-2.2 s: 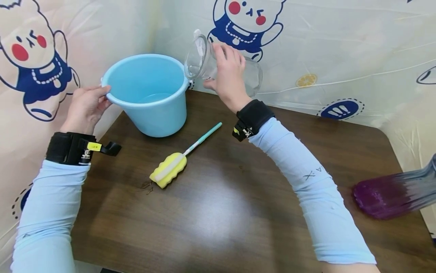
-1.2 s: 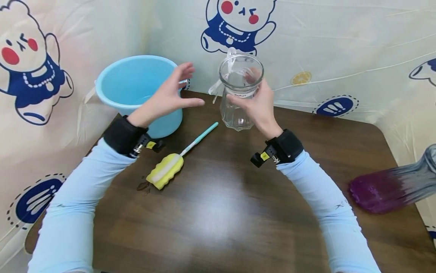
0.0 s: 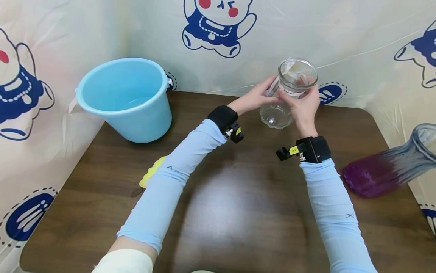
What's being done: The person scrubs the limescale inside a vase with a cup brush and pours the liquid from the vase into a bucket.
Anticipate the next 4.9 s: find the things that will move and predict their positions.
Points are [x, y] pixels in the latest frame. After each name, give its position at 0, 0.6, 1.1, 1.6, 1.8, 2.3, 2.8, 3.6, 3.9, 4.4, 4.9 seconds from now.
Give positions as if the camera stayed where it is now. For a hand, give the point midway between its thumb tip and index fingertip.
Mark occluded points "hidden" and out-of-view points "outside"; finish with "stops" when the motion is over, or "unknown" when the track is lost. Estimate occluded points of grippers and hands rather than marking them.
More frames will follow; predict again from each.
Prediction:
clear glass vase with white ribbon: [286, 96] [318, 102] [334, 107] [338, 112] stops
left hand: [275, 86] [307, 93] [322, 102] [326, 105] [326, 107] [324, 109] [318, 112] [321, 127] [330, 130] [345, 137] [357, 144]
right hand: [284, 82] [318, 88] [337, 94] [342, 99] [341, 101] [342, 101] [337, 113] [330, 131] [338, 138] [348, 160] [383, 175]

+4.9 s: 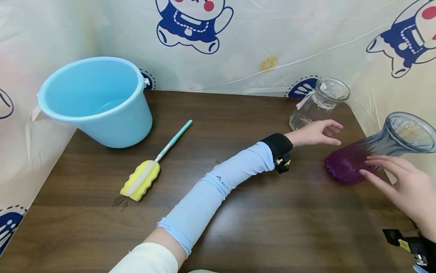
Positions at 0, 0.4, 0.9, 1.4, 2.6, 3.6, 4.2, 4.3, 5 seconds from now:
purple and gray ribbed glass vase: [373, 151] [373, 151] [373, 151] [378, 151] [376, 151] [363, 126] [323, 119] [314, 119] [256, 138]
left hand: [336, 136] [348, 142] [356, 145] [360, 149] [359, 149] [350, 125] [310, 125] [301, 126] [250, 146]
right hand: [359, 166] [391, 164] [395, 155] [386, 146] [377, 139] [370, 109] [321, 103] [311, 104] [249, 131]

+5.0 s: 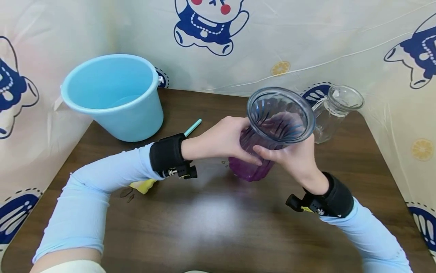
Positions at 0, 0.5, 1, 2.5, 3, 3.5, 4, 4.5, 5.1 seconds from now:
purple and gray ribbed glass vase: [264, 139] [245, 153] [240, 158] stops
left hand: [257, 147] [238, 158] [232, 163] [219, 144] [212, 128] [199, 120] [191, 128] [186, 126] [194, 117]
right hand: [257, 132] [238, 146] [233, 153] stops

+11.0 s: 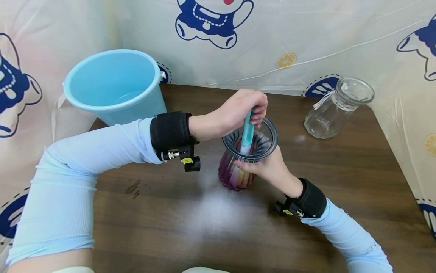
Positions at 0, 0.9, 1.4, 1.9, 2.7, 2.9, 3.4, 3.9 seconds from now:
yellow sponge cup brush with teal handle: [245, 152] [244, 144] [244, 139] [238, 147] [240, 148] [238, 146] [243, 134] [239, 142]

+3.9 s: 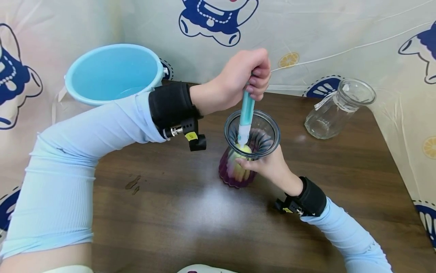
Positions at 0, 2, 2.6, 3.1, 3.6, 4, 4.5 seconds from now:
yellow sponge cup brush with teal handle: [243, 140] hidden [241, 149] [242, 150] [248, 139] [252, 138] [245, 144]

